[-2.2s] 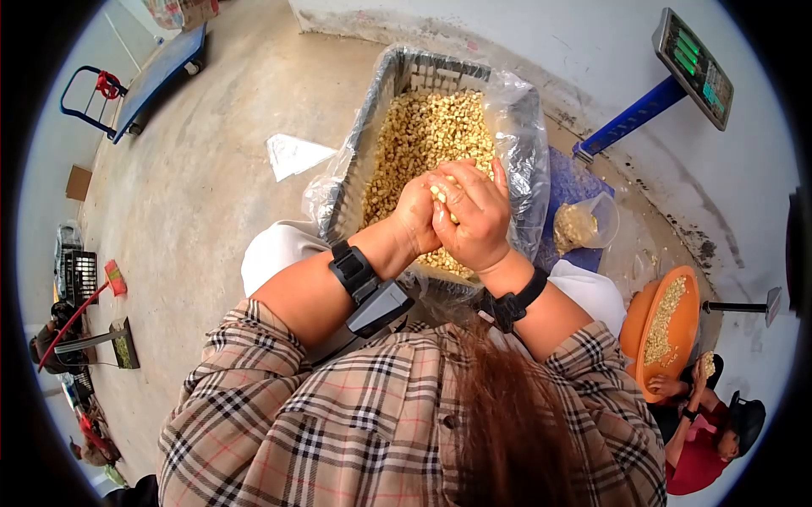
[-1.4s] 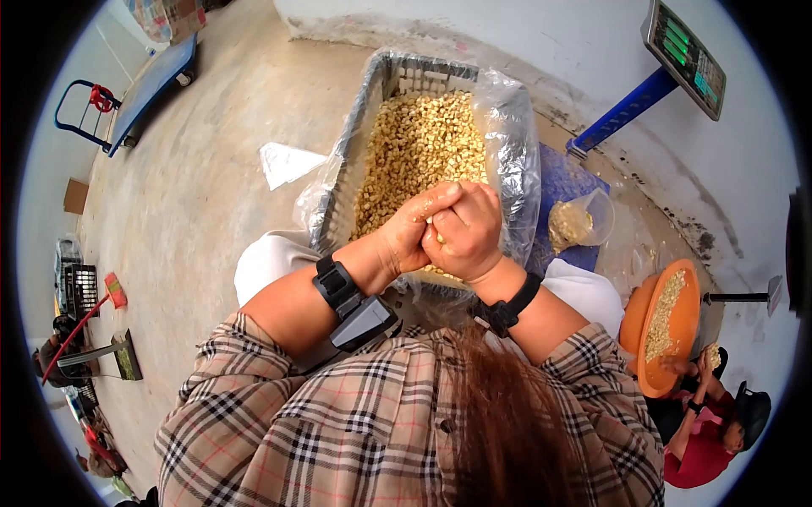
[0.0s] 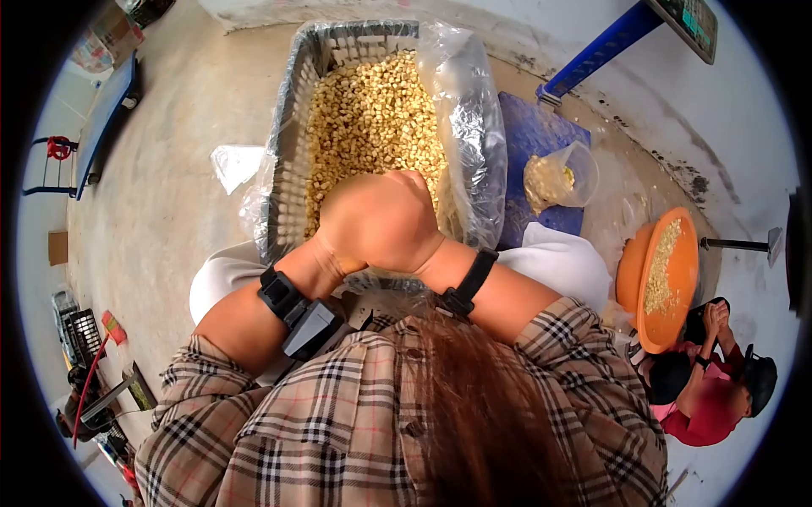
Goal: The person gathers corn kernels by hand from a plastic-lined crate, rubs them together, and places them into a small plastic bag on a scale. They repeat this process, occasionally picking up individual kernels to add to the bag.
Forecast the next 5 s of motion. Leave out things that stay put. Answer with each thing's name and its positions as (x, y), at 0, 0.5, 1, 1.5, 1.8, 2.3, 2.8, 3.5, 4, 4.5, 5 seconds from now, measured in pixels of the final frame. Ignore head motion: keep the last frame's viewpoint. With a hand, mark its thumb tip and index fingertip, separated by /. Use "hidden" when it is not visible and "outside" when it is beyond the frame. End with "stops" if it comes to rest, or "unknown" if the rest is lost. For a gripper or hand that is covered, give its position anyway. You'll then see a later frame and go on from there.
handful of yellow corn kernels: hidden (357, 216) (356, 218) (361, 195) (360, 195) (371, 173) (400, 175) hidden hidden hidden hidden
right hand: (355, 222)/(360, 218) (361, 217)/(369, 213) (358, 217)/(365, 213) (359, 195)/(358, 185) (346, 222)/(332, 160) (430, 141)/(412, 125) (420, 142)/(379, 142) (341, 216)/(335, 173) (355, 228)/(360, 218) (367, 228)/(376, 226) (368, 218)/(370, 216)

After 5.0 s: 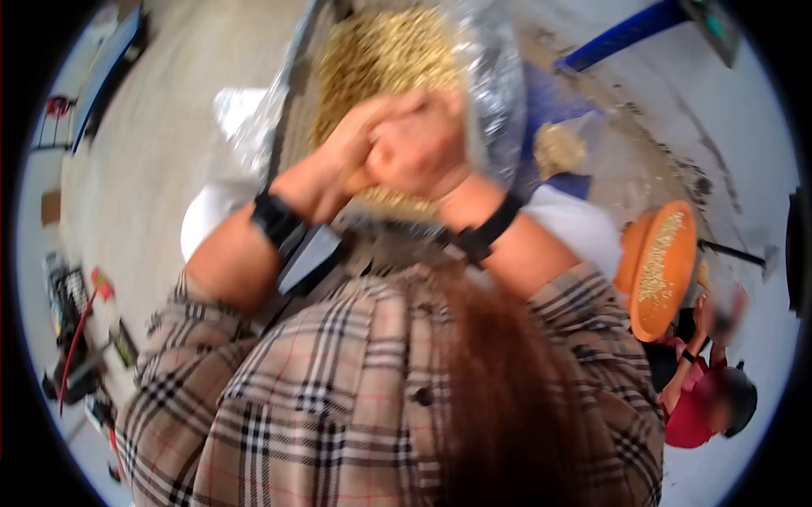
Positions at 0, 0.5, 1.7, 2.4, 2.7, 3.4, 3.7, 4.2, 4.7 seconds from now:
handful of yellow corn kernels: hidden hidden hidden hidden hidden (364, 128) (373, 126) (382, 104) (389, 94)
left hand: (407, 96)/(431, 108) (385, 81)/(390, 95) (322, 105)/(335, 117) (318, 103)/(336, 114) (325, 101)/(345, 113) (380, 88)/(402, 103) (374, 76)/(404, 92) (349, 58)/(392, 74) (353, 55)/(392, 64)
right hand: (379, 140)/(382, 137) (366, 120)/(373, 115) (353, 128)/(367, 123) (359, 124)/(370, 120) (358, 129)/(369, 130) (366, 134)/(364, 129) (372, 131)/(372, 120) (372, 131)/(372, 65) (378, 124)/(392, 64)

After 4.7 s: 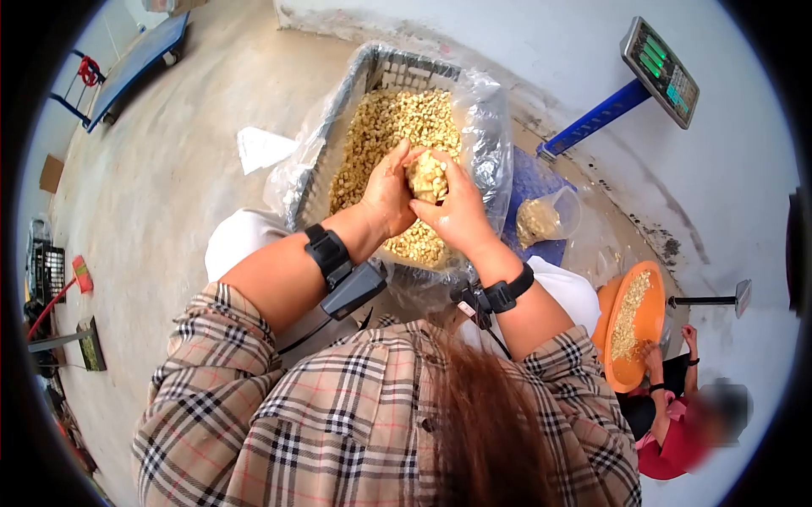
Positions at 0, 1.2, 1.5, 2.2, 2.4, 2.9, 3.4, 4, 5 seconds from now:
handful of yellow corn kernels: (428, 179) (457, 177) (485, 192) (593, 221) (586, 219) hidden hidden hidden hidden
left hand: (404, 139)/(431, 151) (419, 157)/(429, 165) (411, 219)/(412, 211) (439, 248)/(449, 227) (441, 252)/(452, 228) (439, 252)/(449, 229) (450, 251)/(435, 240) (437, 241)/(434, 236) (431, 263)/(445, 246)
right hand: (416, 204)/(434, 153) (455, 185)/(463, 154) (487, 198)/(491, 173) (587, 220)/(597, 210) (581, 225)/(592, 212) (575, 229)/(586, 212) (579, 215)/(579, 224) (590, 222)/(588, 216) (452, 233)/(442, 232)

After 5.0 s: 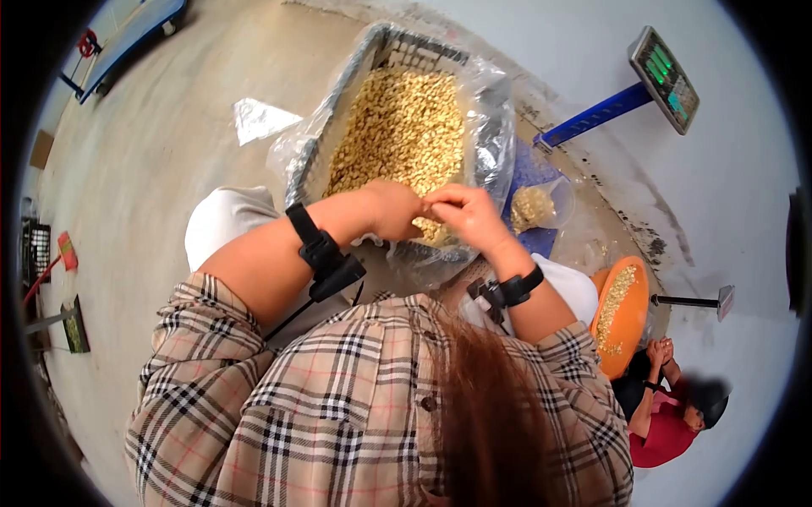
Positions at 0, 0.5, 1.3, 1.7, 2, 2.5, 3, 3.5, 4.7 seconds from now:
handful of yellow corn kernels: hidden hidden hidden hidden (367, 209) (430, 127) (430, 121) (428, 143) (455, 154)
left hand: (415, 236)/(429, 222) (410, 147)/(412, 139) (407, 88)/(414, 86) (399, 71)/(412, 74) (390, 55)/(405, 55) (398, 91)/(406, 100) (406, 94)/(440, 105) (421, 100)/(451, 115) (476, 120)/(487, 138)
right hand: (437, 207)/(428, 205) (414, 178)/(412, 170) (351, 226)/(342, 217) (354, 241)/(348, 231) (369, 218)/(360, 213) (429, 119)/(421, 104) (414, 135)/(442, 94) (438, 131)/(444, 113) (458, 154)/(467, 151)

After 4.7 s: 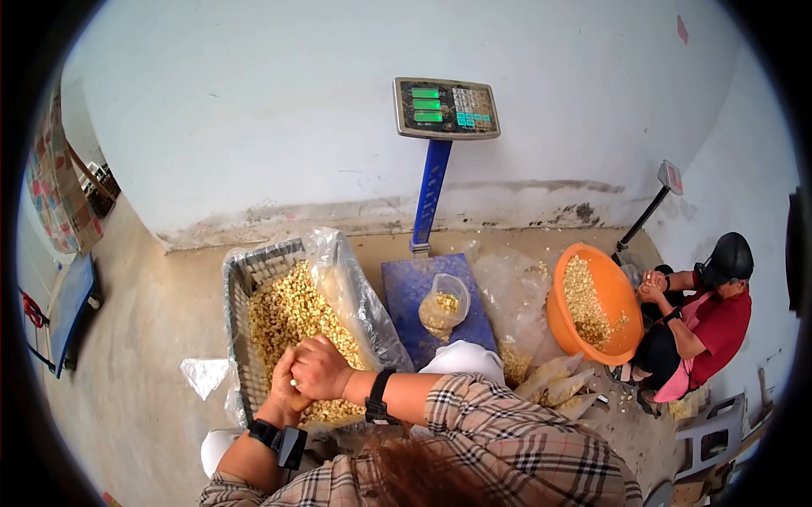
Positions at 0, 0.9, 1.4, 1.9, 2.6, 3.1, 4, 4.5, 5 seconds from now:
handful of yellow corn kernels: (294, 379) (298, 383) (299, 381) (301, 370) (303, 355) (314, 345) hidden hidden hidden
left hand: (291, 348)/(312, 346) (307, 357)/(313, 358) (299, 351)/(311, 355) (283, 338)/(306, 338) (280, 338)/(299, 333) (326, 351)/(308, 328) (277, 340)/(309, 334) (305, 360)/(323, 353) (300, 353)/(312, 355)
right hand: (295, 378)/(300, 371) (299, 384)/(303, 380) (300, 381)/(305, 378) (300, 373)/(299, 363) (311, 334)/(299, 328) (317, 326)/(295, 333) (296, 378)/(286, 364) (299, 384)/(292, 375) (298, 379)/(300, 378)

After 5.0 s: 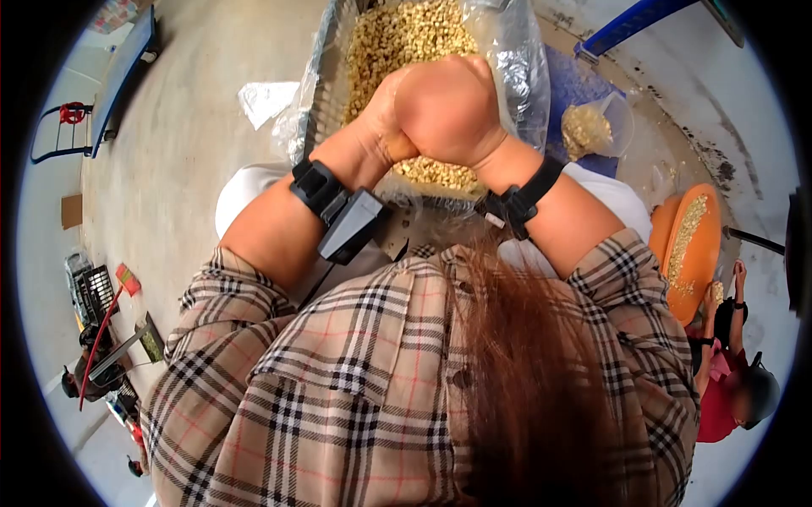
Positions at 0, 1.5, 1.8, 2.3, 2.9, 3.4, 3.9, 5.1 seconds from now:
handful of yellow corn kernels: hidden hidden (426, 112) (426, 99) (425, 84) (456, 87) (456, 62) hidden
left hand: (431, 70)/(448, 81) (432, 61)/(450, 75) (403, 50)/(457, 61) (405, 57)/(444, 59) (412, 47)/(432, 52) (479, 84)/(473, 65) (480, 64)/(430, 10) (409, 61)/(458, 78)
right hand: (413, 106)/(418, 105) (422, 110)/(427, 104) (409, 116)/(408, 84) (397, 120)/(388, 75) (453, 51)/(444, 24) (468, 51)/(465, 57) (485, 51)/(443, 46) (420, 110)/(426, 100)

